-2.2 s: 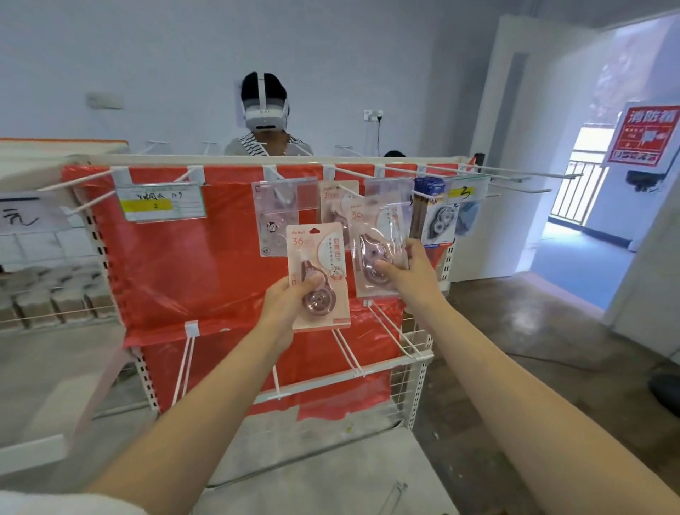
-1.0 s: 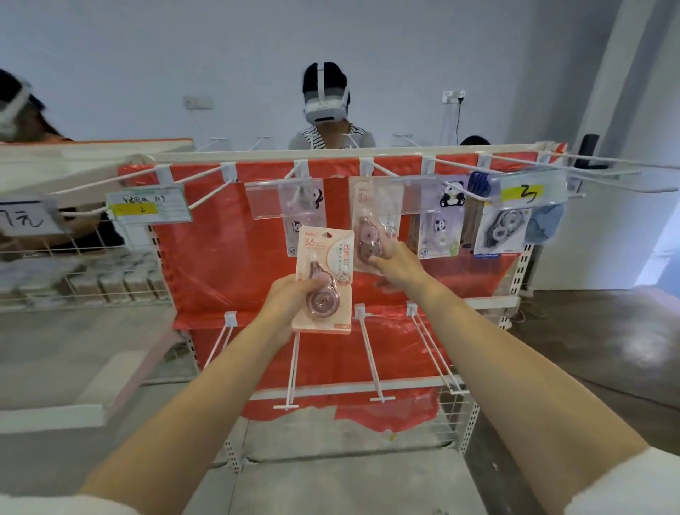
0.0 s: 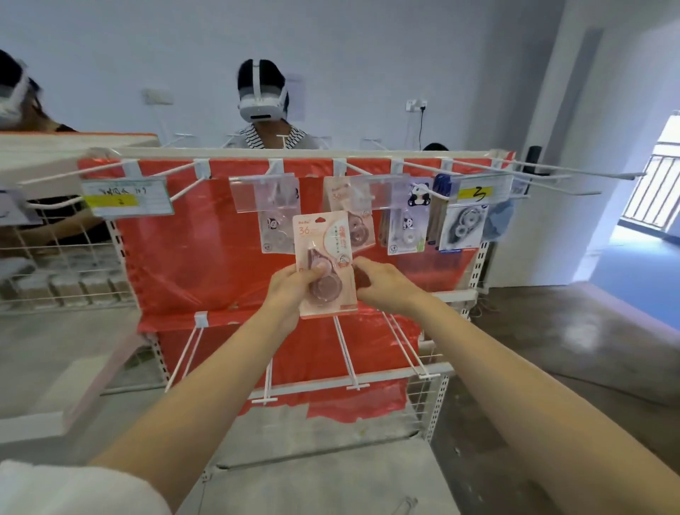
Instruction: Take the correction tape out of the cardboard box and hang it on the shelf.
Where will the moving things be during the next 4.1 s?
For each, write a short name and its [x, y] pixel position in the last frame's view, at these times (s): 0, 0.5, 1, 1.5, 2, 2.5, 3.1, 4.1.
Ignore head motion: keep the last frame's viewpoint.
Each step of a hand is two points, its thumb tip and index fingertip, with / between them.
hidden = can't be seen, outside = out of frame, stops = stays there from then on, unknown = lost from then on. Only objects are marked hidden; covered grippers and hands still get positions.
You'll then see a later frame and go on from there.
peach correction tape pack: [325, 264] [351, 251] [376, 246] [357, 235] [349, 220] stops
left hand: [329, 270]/[325, 267] [354, 262]/[358, 263] [362, 303]/[358, 306] [331, 300]/[329, 297] [314, 301]/[312, 298] [344, 311]/[342, 311] [464, 391]/[466, 390] outside
right hand: [363, 291]/[347, 277] [351, 278]/[368, 261] [373, 268]/[388, 248] [350, 262]/[356, 253] [346, 236]/[350, 243] [367, 278]/[372, 277] [495, 374]/[499, 369] outside

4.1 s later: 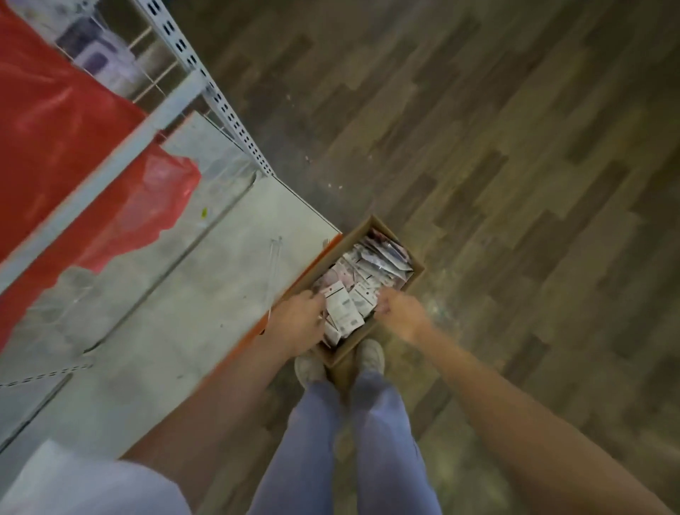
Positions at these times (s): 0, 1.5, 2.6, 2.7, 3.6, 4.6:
peach correction tape pack: [342, 308] [346, 294] [249, 345] [200, 372] hidden hidden
left hand: [321, 313]/[323, 302] [321, 301]/[328, 292] [213, 316]/[203, 278] [162, 354]/[148, 311] unknown
right hand: [375, 312]/[377, 305] [371, 308]/[363, 294] [233, 362]/[246, 325] [177, 385]/[196, 349] unknown

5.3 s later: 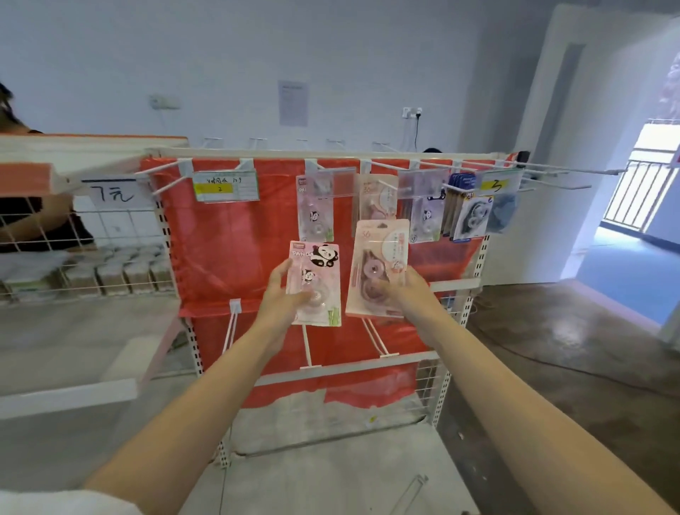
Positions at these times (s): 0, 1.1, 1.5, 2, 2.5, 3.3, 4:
peach correction tape pack: [378, 269] [402, 227] [402, 223] [393, 222] [377, 212] stops
pink panda correction tape pack: [314, 284] [347, 239] [347, 231] [336, 225] [320, 214] [314, 211] [315, 208]
left hand: [319, 294]/[299, 258] [339, 257]/[333, 244] [334, 245]/[334, 237] [333, 259]/[335, 261] [316, 246]/[314, 254] [299, 242]/[292, 251] [382, 293]/[376, 292]
right hand: [367, 283]/[371, 270] [392, 242]/[390, 245] [394, 237]/[408, 238] [382, 250]/[389, 242] [370, 233]/[370, 231] [374, 240]/[391, 239] [418, 281]/[422, 279]

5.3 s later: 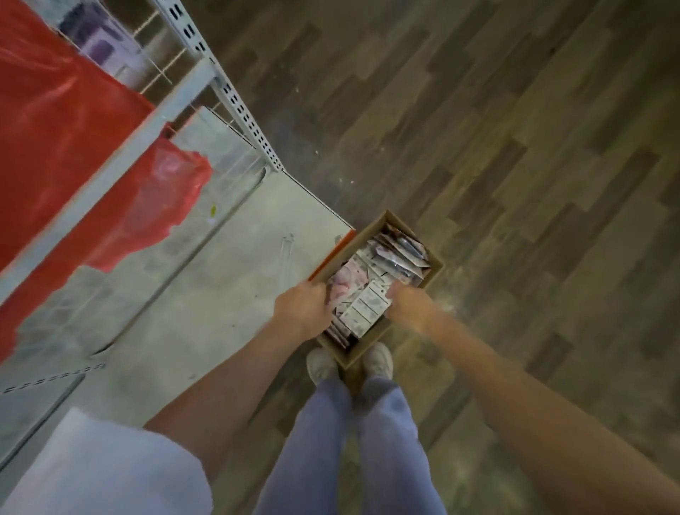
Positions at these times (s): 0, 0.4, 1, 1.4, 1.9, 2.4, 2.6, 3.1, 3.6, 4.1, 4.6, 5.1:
pink 30m correction tape pack: [346, 280] [352, 276] [332, 286] [344, 299] [340, 254] [334, 65] outside hidden hidden hidden hidden hidden
pink 30m correction tape pack: [371, 303] [369, 296] [365, 304] [367, 296] [380, 230] outside hidden hidden hidden hidden hidden hidden
left hand: [331, 298]/[323, 296] [349, 284]/[349, 281] [353, 289]/[354, 286] [343, 283]/[348, 276] [351, 189]/[350, 189] outside unknown
right hand: [385, 311]/[389, 296] [377, 297]/[384, 291] [375, 304]/[378, 299] [373, 288]/[377, 288] [355, 179]/[367, 193] [289, 23]/outside outside unknown

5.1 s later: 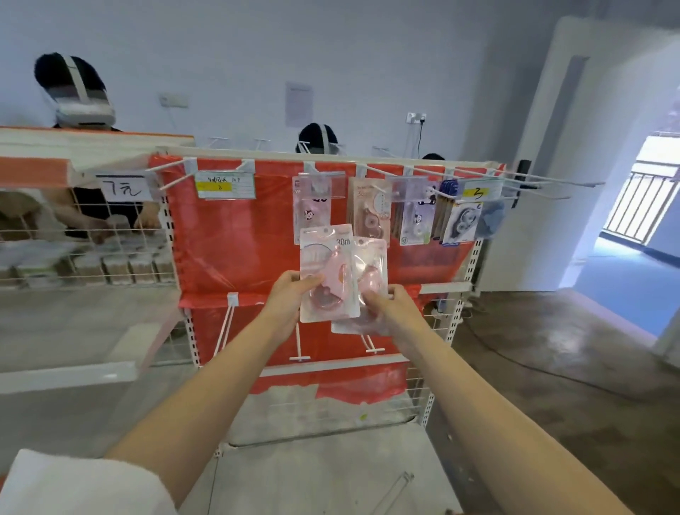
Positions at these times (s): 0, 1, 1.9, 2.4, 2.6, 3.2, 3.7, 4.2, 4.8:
pink 30m correction tape pack: [327, 273] [201, 269] [203, 257] [220, 255] [226, 252] [249, 238] [257, 230] [259, 217] [242, 211]
pink 30m correction tape pack: [367, 287] [242, 237] [238, 220] [235, 208] [235, 208] [235, 208] [235, 208] [235, 208] hidden
left hand: [322, 277]/[315, 277] [195, 280]/[189, 276] [202, 266]/[196, 261] [218, 265]/[213, 262] [224, 256]/[220, 259] [250, 304]/[246, 300] [254, 293]/[254, 289] [261, 281]/[260, 276] [298, 289]/[298, 288]
right hand: [362, 293]/[373, 292] [251, 261]/[261, 237] [255, 241]/[268, 231] [259, 279]/[248, 275] [229, 276]/[242, 265] [250, 257]/[273, 253] [267, 251]/[283, 251] [261, 234]/[275, 242] [308, 257]/[311, 257]

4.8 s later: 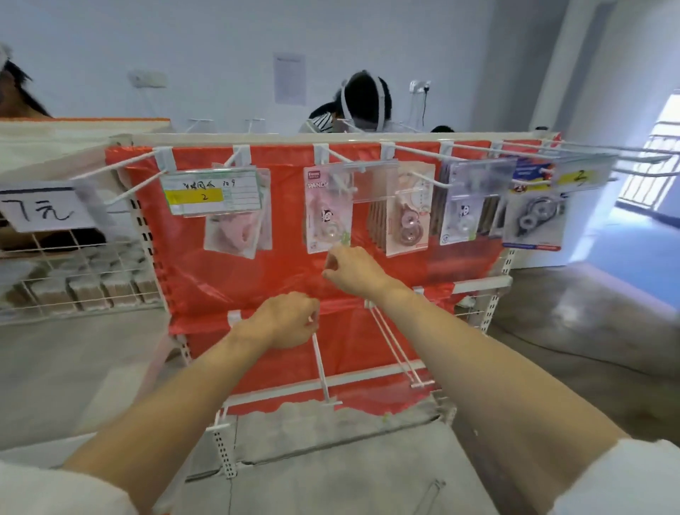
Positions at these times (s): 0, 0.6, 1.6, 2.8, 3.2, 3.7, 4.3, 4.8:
peach correction tape pack: hidden hidden hidden outside [556, 496] [532, 448] [510, 386] [448, 385]
pink 30m correction tape pack: hidden outside outside outside outside [563, 472] [548, 412] [460, 336]
left hand: [320, 317]/[319, 313] [508, 387]/[503, 385] outside outside [551, 479]/[539, 481] [517, 457]/[516, 438] [480, 383]/[475, 365] [437, 340]/[424, 326]
right hand: [331, 273]/[333, 272] [533, 359]/[532, 357] outside outside [595, 510]/[589, 506] [562, 458]/[539, 451] [594, 393]/[537, 382] [440, 396]/[434, 375]

